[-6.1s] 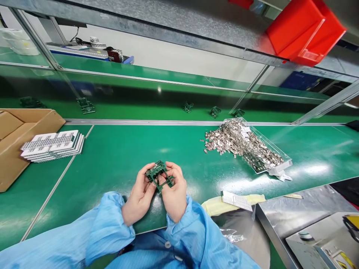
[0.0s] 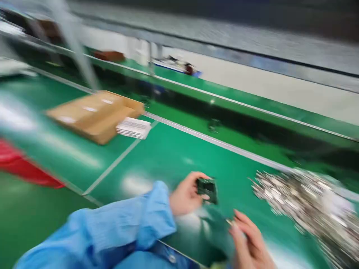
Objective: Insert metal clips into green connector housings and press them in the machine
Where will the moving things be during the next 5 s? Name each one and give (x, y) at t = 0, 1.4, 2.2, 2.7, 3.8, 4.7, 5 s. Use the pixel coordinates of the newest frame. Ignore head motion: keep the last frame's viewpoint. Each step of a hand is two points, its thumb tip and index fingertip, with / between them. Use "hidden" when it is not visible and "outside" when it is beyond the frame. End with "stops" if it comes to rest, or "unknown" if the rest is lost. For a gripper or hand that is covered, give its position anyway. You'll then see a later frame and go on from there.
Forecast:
green connector housing: (206, 190) (214, 216) (200, 180) (200, 175) (196, 169) stops
left hand: (218, 206)/(211, 184) (213, 216)/(214, 206) (206, 192)/(201, 179) (207, 184)/(198, 174) (203, 176)/(196, 168) stops

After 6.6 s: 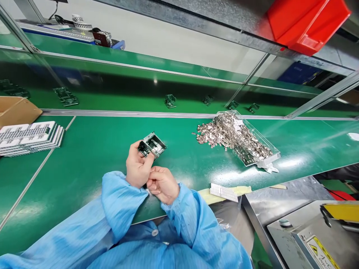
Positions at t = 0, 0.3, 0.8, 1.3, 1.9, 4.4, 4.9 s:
green connector housing: (152, 146) (151, 146) (143, 139) (147, 139) (151, 138) outside hidden
left hand: (155, 153)/(146, 144) (154, 154)/(144, 144) (146, 146)/(139, 136) unknown
right hand: (148, 177)/(151, 174) (148, 178)/(150, 175) (203, 209)/(202, 209) (211, 204)/(210, 208) (213, 218)/(207, 216) unknown

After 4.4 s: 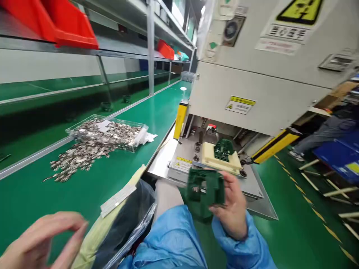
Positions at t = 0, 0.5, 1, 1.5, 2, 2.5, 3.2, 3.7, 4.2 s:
green connector housing: (224, 149) (226, 148) (171, 183) (172, 185) (173, 184) (171, 182) (172, 179) outside outside
green connector housing: (205, 191) (260, 156) (224, 149) (224, 149) (224, 149) (224, 149) (224, 149) hidden hidden
right hand: (209, 203)/(218, 174) (260, 163)/(278, 152) (226, 154)/(228, 141) (288, 190)/(232, 180) unknown

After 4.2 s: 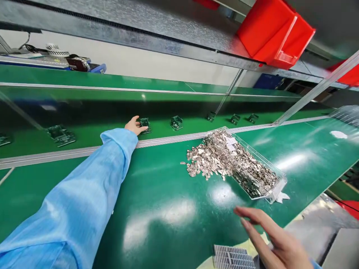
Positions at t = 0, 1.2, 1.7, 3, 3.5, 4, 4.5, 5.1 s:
green connector housing: (61, 135) (56, 134) outside outside outside (24, 230) (42, 238) outside
small metal clip: hidden (189, 200) outside hidden hidden hidden hidden hidden
left hand: (148, 129)/(139, 118) (79, 137)/(54, 126) outside/(136, 252) outside/(140, 265) outside/(139, 268) (51, 231)/(48, 215) (57, 239)/(61, 217) (154, 268)/(153, 240)

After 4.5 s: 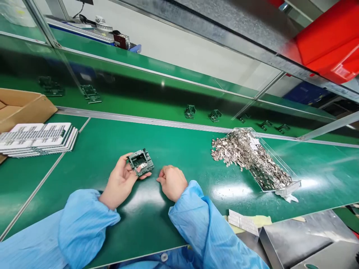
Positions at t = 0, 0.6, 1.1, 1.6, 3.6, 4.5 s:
green connector housing: (141, 162) (203, 204) (204, 204) outside hidden hidden
left hand: (145, 167)/(137, 157) (197, 205)/(196, 190) (199, 207)/(198, 192) unknown
right hand: (159, 179)/(161, 181) (207, 205)/(204, 205) (209, 205)/(214, 196) unknown

